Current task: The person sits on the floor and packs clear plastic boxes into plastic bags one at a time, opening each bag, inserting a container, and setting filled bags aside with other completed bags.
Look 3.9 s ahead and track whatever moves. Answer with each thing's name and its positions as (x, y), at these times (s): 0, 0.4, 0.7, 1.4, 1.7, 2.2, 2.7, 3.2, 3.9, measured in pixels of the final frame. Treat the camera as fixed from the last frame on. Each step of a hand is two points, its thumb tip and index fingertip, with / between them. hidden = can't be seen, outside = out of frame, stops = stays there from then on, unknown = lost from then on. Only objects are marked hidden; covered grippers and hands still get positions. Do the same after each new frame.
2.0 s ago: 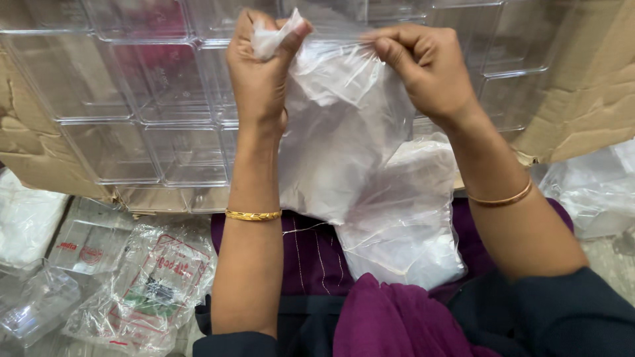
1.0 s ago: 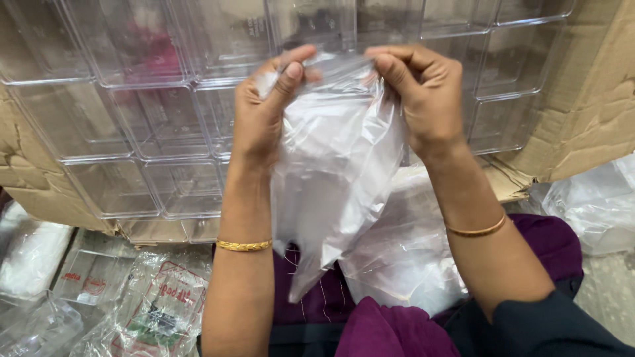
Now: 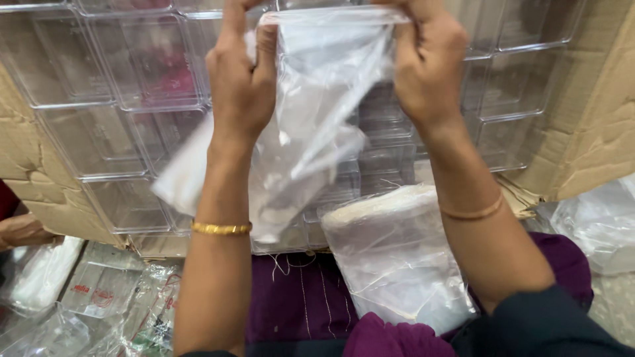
bunch of empty plastic bags: (203, 169) (311, 236) (253, 216) (318, 228) (313, 227) (288, 231) (283, 233) (295, 221) (318, 259)
clear plastic bag: (313, 109) (323, 155) (390, 201) hidden hidden hidden hidden hidden hidden
clear plastic box: (332, 55) (329, 127) (399, 226) hidden hidden hidden hidden hidden hidden
clear plastic bag: hidden hidden hidden (419, 290) (423, 284) (374, 272) (383, 253) (362, 197) (362, 230)
clear plastic box: hidden hidden hidden (325, 127) (325, 127) (325, 127) (325, 127) (325, 127) (355, 163)
left hand: (271, 15)/outside (285, 91)/(286, 81) (363, 105)/(356, 110) (435, 143)/(423, 154) (415, 141)/(410, 151) (352, 145)/(355, 153) (348, 171)/(363, 175) (314, 129)/(304, 126) (309, 144)/(322, 139)
right hand: (398, 14)/(377, 7) (371, 88)/(361, 92) (409, 137)/(391, 135) outside outside (400, 182)/(392, 158) (392, 166)/(384, 159) (401, 93)/(395, 89) (399, 127)/(381, 129)

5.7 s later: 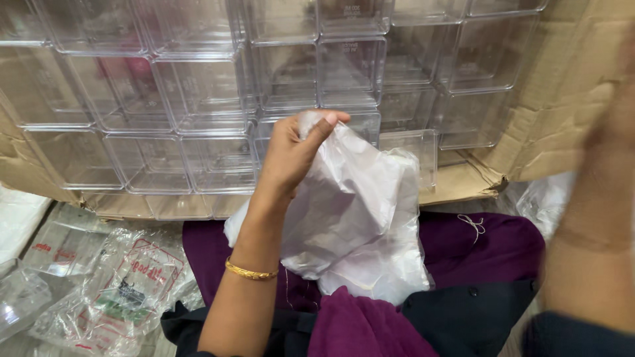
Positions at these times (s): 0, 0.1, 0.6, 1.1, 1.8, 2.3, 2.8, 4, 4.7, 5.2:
bunch of empty plastic bags: (332, 198) (332, 201) (313, 217) (300, 219) (312, 241) (298, 227) (347, 177) (412, 188) (374, 192) (339, 186)
clear plastic bag: hidden hidden (328, 191) (314, 193) (320, 201) (305, 191) (529, 211) hidden hidden hidden
clear plastic box: hidden hidden (287, 137) (287, 137) (287, 137) (298, 149) (538, 229) hidden hidden hidden
clear plastic bag: hidden hidden hidden hidden hidden hidden hidden hidden (428, 172) (364, 144)
left hand: (336, 118)/(348, 122) (339, 122)/(349, 123) (308, 144)/(307, 149) (290, 159)/(296, 150) (271, 167)/(261, 171) (261, 135)/(265, 115) (542, 141)/(538, 121) (491, 104)/(495, 104) (444, 108)/(431, 108) (339, 71)/(345, 88)
right hand: (629, 42)/outside (496, 106)/(489, 73) (337, 156)/(332, 148) (330, 158)/(328, 145) (365, 147)/(355, 143) (349, 140)/(338, 123) (577, 175)/(529, 166) outside (473, 108)/(474, 102) (393, 54)/(390, 53)

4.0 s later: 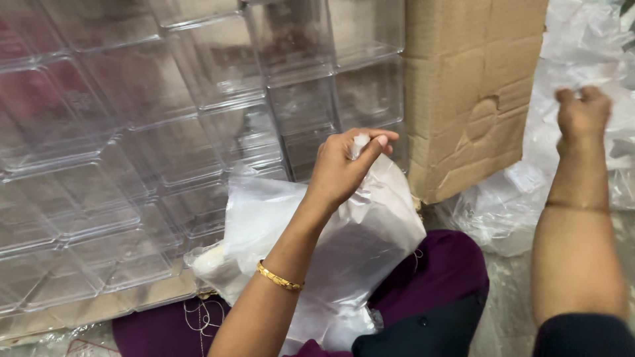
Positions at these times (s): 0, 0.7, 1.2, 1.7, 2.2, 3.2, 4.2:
bunch of empty plastic bags: (332, 233) (286, 252) (230, 268) (31, 209) (19, 183) (248, 276) (225, 252)
clear plastic bag: hidden (335, 220) (227, 226) (15, 124) outside (261, 222) (330, 164)
clear plastic box: hidden hidden hidden hidden outside (281, 178) (338, 172)
left hand: (383, 139)/(391, 135) (333, 156)/(325, 156) (200, 153)/(217, 165) outside outside (213, 150)/(220, 146) (186, 166)/(205, 159)
right hand: (558, 87)/(573, 79) (364, 148)/(363, 142) (246, 130)/(242, 129) outside/(89, 0) outside (299, 131)/(290, 126) (335, 103)/(352, 85)

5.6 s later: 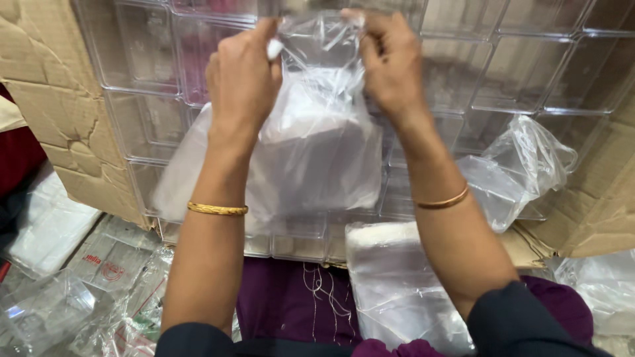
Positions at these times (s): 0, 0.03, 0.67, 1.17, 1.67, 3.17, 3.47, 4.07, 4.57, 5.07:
bunch of empty plastic bags: (278, 169) (282, 167) (305, 253) (233, 215) (323, 213) (281, 231) (273, 221) (275, 236) (320, 210) (298, 217)
clear plastic bag: (317, 89) (317, 87) (322, 188) (370, 259) hidden (449, 133) stops
clear plastic box: (317, 45) (317, 52) (324, 148) (375, 265) hidden hidden hidden hidden hidden hidden
clear plastic bag: hidden hidden hidden hidden hidden (313, 172) (284, 134) (396, 241) (372, 192) (372, 192)
clear plastic box: hidden hidden hidden hidden hidden (312, 154) (284, 136) (404, 259) (375, 206) (375, 206)
left hand: (270, 46)/(272, 17) (268, 50)/(275, 19) (273, 120)/(285, 119) (341, 120)/(329, 125) (288, 113)/(326, 128) (263, 128)/(263, 110) (230, 108)/(241, 115) (329, 115)/(311, 126) (292, 90)/(334, 109) (296, 117)/(283, 120)
right hand: (364, 33)/(352, 24) (360, 36)/(348, 23) (376, 116)/(364, 111) (387, 172)/(363, 181) unknown

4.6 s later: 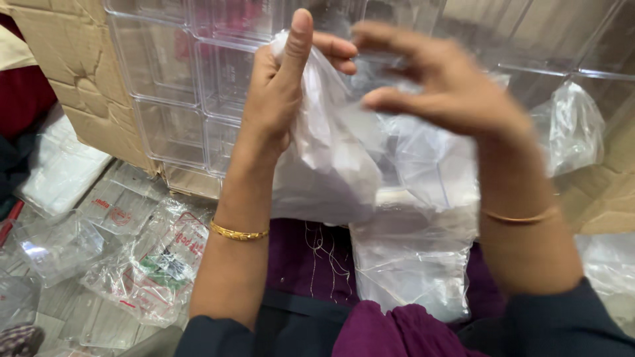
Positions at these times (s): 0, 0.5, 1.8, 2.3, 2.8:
bunch of empty plastic bags: (322, 159) (300, 165) hidden (244, 99) (255, 139)
clear plastic bag: hidden (316, 102) hidden (263, 9) (303, 55)
clear plastic box: hidden hidden hidden outside (281, 1)
left hand: (301, 20)/(345, 52) (304, 56)/(290, 61) unknown
right hand: (373, 96)/(364, 45) (340, 61)/(328, 53) unknown

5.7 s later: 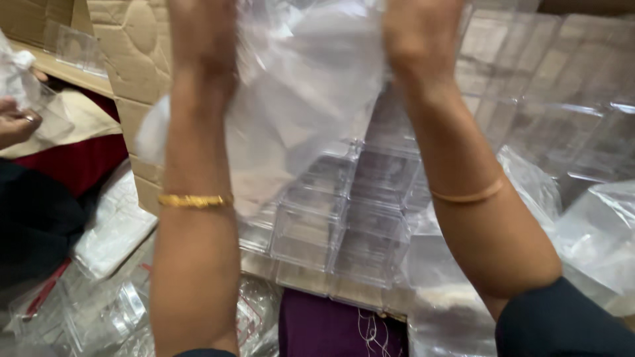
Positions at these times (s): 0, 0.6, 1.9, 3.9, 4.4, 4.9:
bunch of empty plastic bags: (243, 154) (308, 226) (340, 249) hidden (313, 279) (331, 293)
clear plastic bag: (308, 74) (389, 157) outside stops
clear plastic box: (310, 30) (395, 142) outside stops
clear plastic bag: hidden hidden hidden (325, 152) (350, 214) (441, 348)
clear plastic box: hidden hidden (343, 113) (337, 123) (360, 185) outside
left hand: outside/(239, 8) (328, 48)/(315, 71) (316, 155)/(349, 167) unknown
right hand: outside/(390, 2) (424, 61)/(397, 80) (380, 232)/(377, 183) (402, 101)/(398, 121) (398, 138)/(379, 149) (436, 288)/(425, 293)

